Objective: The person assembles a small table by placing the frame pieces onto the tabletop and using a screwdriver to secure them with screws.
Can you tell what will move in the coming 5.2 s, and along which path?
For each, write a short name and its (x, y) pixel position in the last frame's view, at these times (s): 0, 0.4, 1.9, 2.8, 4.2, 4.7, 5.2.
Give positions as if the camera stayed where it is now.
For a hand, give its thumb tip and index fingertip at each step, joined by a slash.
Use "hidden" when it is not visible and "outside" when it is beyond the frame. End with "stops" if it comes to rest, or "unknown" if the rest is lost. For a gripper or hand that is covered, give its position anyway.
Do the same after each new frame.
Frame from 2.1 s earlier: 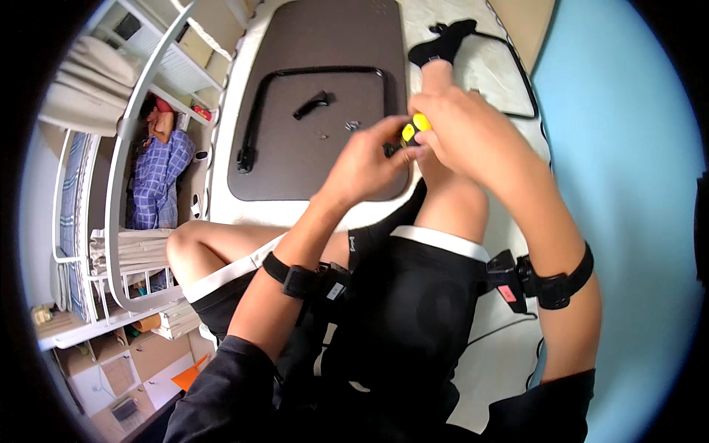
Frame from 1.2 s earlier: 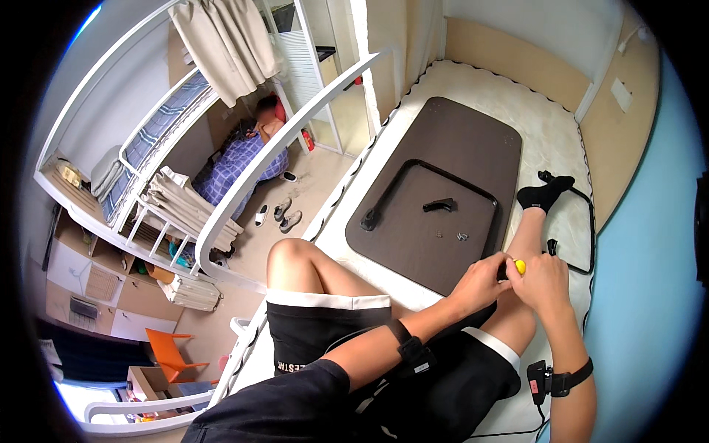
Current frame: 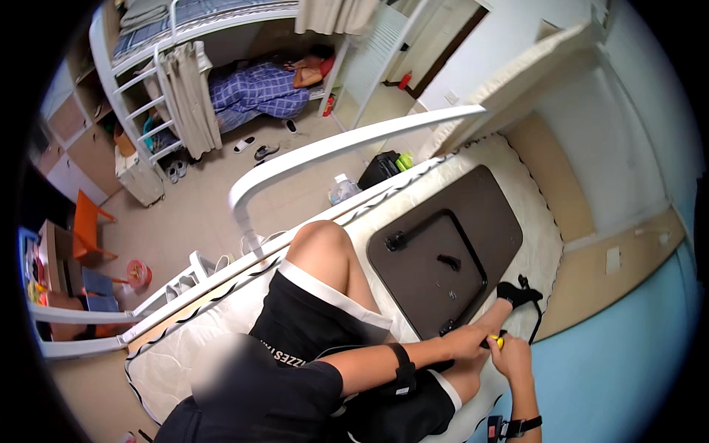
black and yellow screwdriver: (493, 342) (485, 342) (470, 339) (473, 342) (472, 340) (473, 339) (487, 336)
left hand: (485, 351)/(494, 334) (478, 332)/(482, 322) (452, 291)/(452, 286) (455, 289)/(453, 285) (451, 282)/(446, 279) (446, 295)/(441, 293) (429, 283)/(426, 275)
right hand: (491, 343)/(503, 340) (483, 347)/(497, 334) (474, 346)/(482, 335) (475, 345)/(489, 340) (477, 344)/(488, 342) (480, 347)/(486, 344) (491, 349)/(498, 341)

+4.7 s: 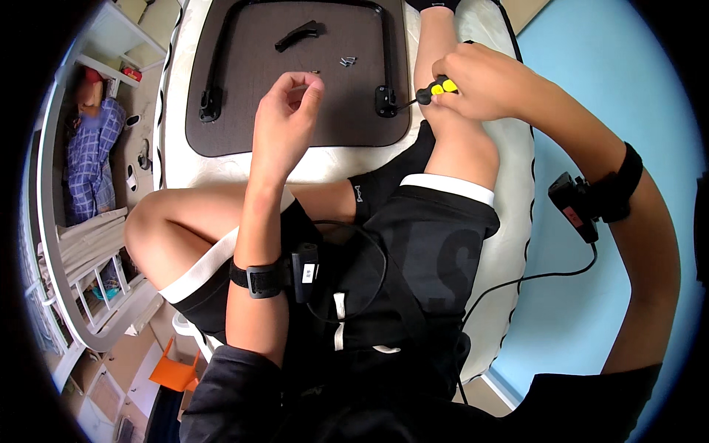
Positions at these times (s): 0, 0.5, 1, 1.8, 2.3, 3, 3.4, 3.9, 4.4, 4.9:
black and yellow screwdriver: (428, 94) (441, 78) (466, 164) (463, 162) (422, 172) (335, 117) (344, 105) (338, 94) (354, 67) (298, 73)
small metal screw: hidden hidden hidden hidden (345, 96) (230, 87) (226, 79) (229, 83) (237, 24) (229, 109)
left hand: (320, 81)/(316, 84) (288, 92)/(281, 86) (334, 66)/(333, 58) (330, 58)/(322, 54) (324, 93)/(348, 87) (213, 93)/(220, 79) (211, 88)/(224, 73) (212, 85)/(226, 72) (224, 55)/(254, 47) (224, 83)/(212, 84)
right hand: (447, 97)/(453, 85) (464, 93)/(466, 71) (472, 196)/(478, 182) (467, 193)/(478, 178) (435, 216)/(447, 186) (368, 152)/(373, 125) (374, 146)/(383, 113) (382, 126)/(380, 89) (386, 110)/(402, 88) (324, 73)/(344, 42)

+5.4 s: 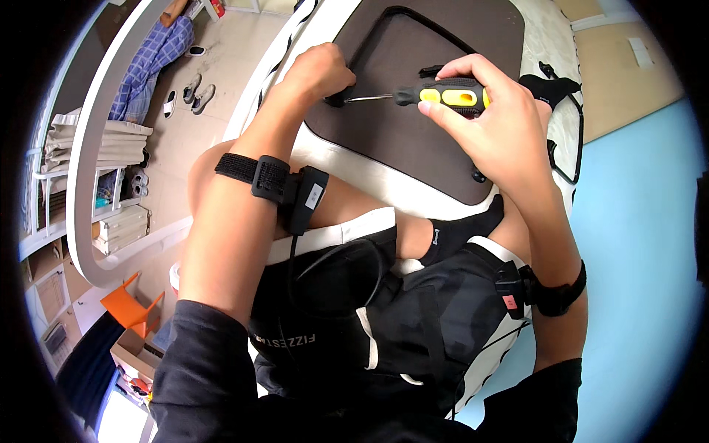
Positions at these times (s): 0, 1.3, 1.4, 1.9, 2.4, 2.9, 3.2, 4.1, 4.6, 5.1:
black and yellow screwdriver: (417, 96) (346, 68) (351, 69) (352, 73) (354, 71) (359, 62) (353, 65) (362, 75) (362, 78) (375, 92)
left hand: (349, 79)/(335, 75) (332, 74)/(339, 67) (333, 74)/(340, 67) (337, 72)/(340, 67) (334, 69)/(333, 64) (337, 70)/(341, 68) (335, 70)/(339, 67) (344, 70)/(343, 69) (341, 82)/(341, 74) (346, 97)/(336, 88)
right hand: (431, 104)/(452, 79) (363, 51)/(377, 35) (365, 52)/(381, 36) (378, 62)/(378, 39) (379, 73)/(372, 40) (371, 70)/(373, 61) (385, 57)/(379, 41) (377, 74)/(389, 57) (386, 53)/(387, 41) (402, 83)/(406, 57)

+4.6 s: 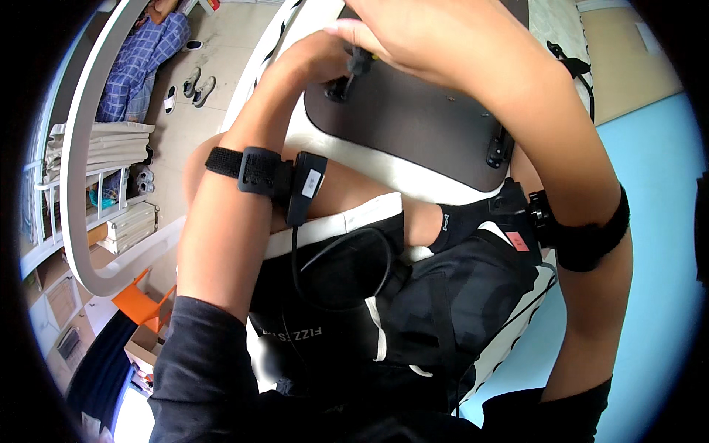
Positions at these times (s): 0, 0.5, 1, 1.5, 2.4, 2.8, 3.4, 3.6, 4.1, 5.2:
black and yellow screwdriver: (359, 60) (372, 74) (376, 86) (373, 74) (365, 85) (365, 86) (358, 63) (367, 73) hidden (527, 233)
left hand: (341, 66)/(341, 57) (347, 80)/(336, 72) (346, 74)/(345, 71) (344, 65)/(346, 61) (350, 69)/(349, 63) (342, 70)/(340, 65) (350, 74)/(349, 64) (345, 77)/(345, 64) (353, 75)/(350, 67) (474, 116)/(471, 111)
right hand: (383, 31)/(384, 19) (402, 63)/(405, 35) (399, 73)/(399, 54) (374, 70)/(376, 41) (405, 86)/(395, 50) (396, 71)/(401, 37) (393, 83)/(389, 49) (397, 84)/(404, 57) (357, 87)/(363, 53) (552, 261)/(540, 254)

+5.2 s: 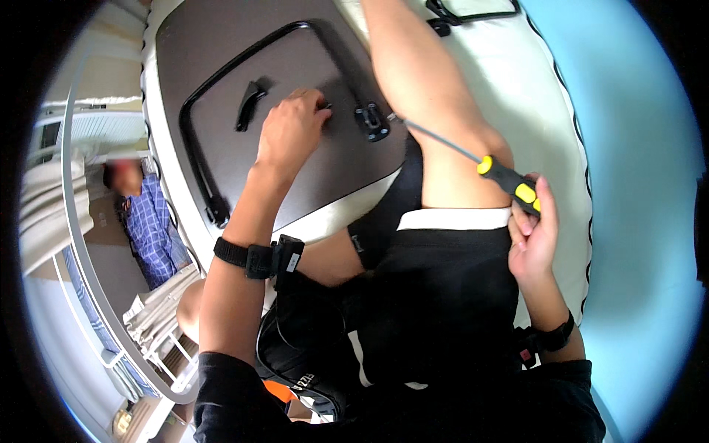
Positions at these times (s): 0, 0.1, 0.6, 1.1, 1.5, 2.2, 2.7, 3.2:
black and yellow screwdriver: (487, 167) (490, 176) (487, 228) (386, 276) (358, 280) (125, 219) (150, 254) (159, 251)
small metal screw: hidden hidden (291, 256) (233, 311) (217, 313) (168, 213) hidden hidden
left hand: (322, 109)/(318, 105) (326, 108)/(323, 105) (285, 263)/(285, 247) (225, 318)/(232, 299) (208, 318)/(221, 303) (163, 222)/(175, 205) (216, 210)/(225, 195) (221, 218)/(229, 196)
right hand: (547, 179)/(526, 179) (548, 183)/(528, 183) (564, 223)/(542, 208) (473, 280)/(458, 243) (419, 314)/(423, 261) (71, 230)/(66, 176) (135, 251)/(129, 230) (153, 258)/(146, 239)

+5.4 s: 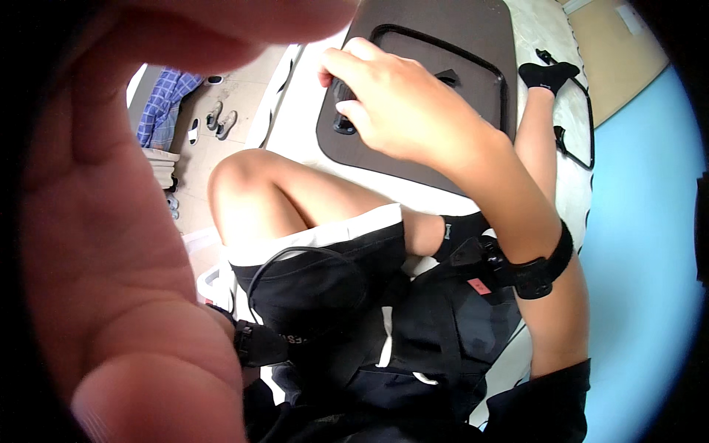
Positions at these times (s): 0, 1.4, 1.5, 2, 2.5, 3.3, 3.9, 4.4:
black and yellow screwdriver: (343, 97) (339, 101) (337, 75) (342, 95) (335, 84) (337, 94) (334, 92) (335, 80)
right hand: (353, 98)/(342, 79) (365, 82)/(353, 69) (382, 101)/(356, 55) (368, 90)/(348, 43) (362, 71)/(349, 41) (324, 55)/(339, 52) (320, 63)/(337, 52) (365, 65)/(372, 66)

